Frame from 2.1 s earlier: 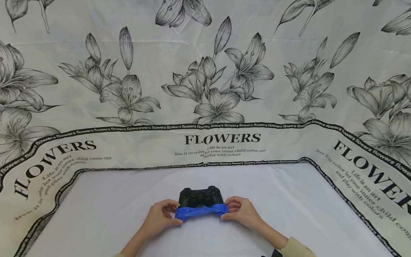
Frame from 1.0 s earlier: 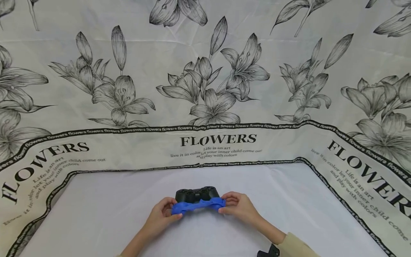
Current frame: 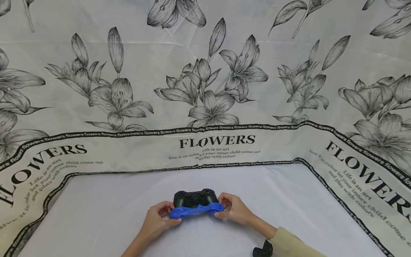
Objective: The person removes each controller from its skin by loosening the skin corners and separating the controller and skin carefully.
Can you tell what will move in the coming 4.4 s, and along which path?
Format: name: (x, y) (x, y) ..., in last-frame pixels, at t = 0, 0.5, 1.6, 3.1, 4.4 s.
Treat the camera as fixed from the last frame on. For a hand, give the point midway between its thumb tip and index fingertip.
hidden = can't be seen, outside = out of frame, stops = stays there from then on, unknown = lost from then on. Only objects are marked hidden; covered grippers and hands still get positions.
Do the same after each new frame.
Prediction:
blue silicone controller skin: (197, 210) (197, 209) (196, 214) (196, 215) (199, 222)
left hand: (185, 213) (185, 214) (184, 217) (187, 220) (187, 224)
right hand: (223, 209) (222, 209) (221, 216) (222, 216) (224, 218)

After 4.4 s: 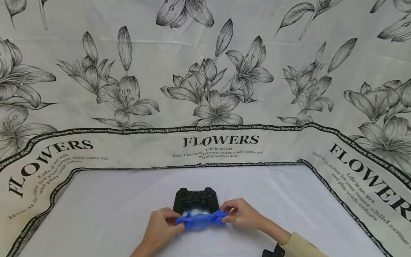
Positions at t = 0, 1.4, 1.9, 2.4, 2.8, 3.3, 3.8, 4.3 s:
blue silicone controller skin: (202, 220) (205, 233) (204, 232) (203, 228) (203, 225) (203, 219) (203, 219) (204, 222)
left hand: (190, 221) (190, 233) (190, 230) (196, 231) (199, 223) (202, 212) stops
right hand: (227, 217) (235, 227) (231, 225) (228, 225) (224, 222) (220, 208) (223, 209) (224, 214)

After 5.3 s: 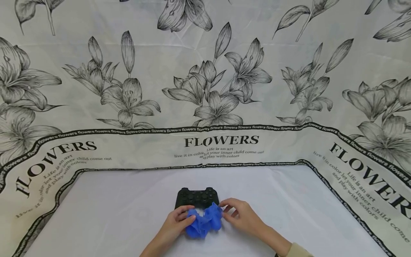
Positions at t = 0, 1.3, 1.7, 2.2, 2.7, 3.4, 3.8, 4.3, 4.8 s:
left hand: (202, 210) (197, 218) (195, 214) (197, 214) (192, 211) (196, 220) (195, 219) (190, 218) (190, 223)
right hand: (227, 209) (230, 214) (228, 212) (227, 203) (229, 202) (228, 206) (228, 205) (228, 210) (233, 223)

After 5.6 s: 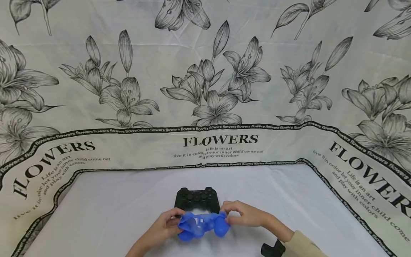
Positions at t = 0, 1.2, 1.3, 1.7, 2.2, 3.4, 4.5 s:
left hand: (193, 222) (191, 213) (191, 213) (188, 209) (186, 209) (184, 212) (191, 216)
right hand: (230, 219) (227, 215) (226, 215) (225, 210) (221, 205) stops

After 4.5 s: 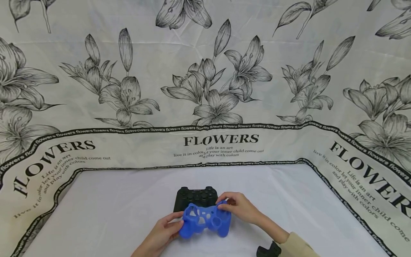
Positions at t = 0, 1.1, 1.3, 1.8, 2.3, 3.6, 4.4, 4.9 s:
blue silicone controller skin: (206, 217) (204, 215) (202, 216) (202, 221) (205, 215) (222, 212) (247, 205) (256, 197)
left hand: (192, 215) (188, 213) (187, 216) (192, 215) (189, 211) (206, 211) (232, 204) (241, 194)
right hand: (223, 204) (225, 201) (225, 201) (226, 212) (228, 206) (247, 202) (270, 196) (278, 189)

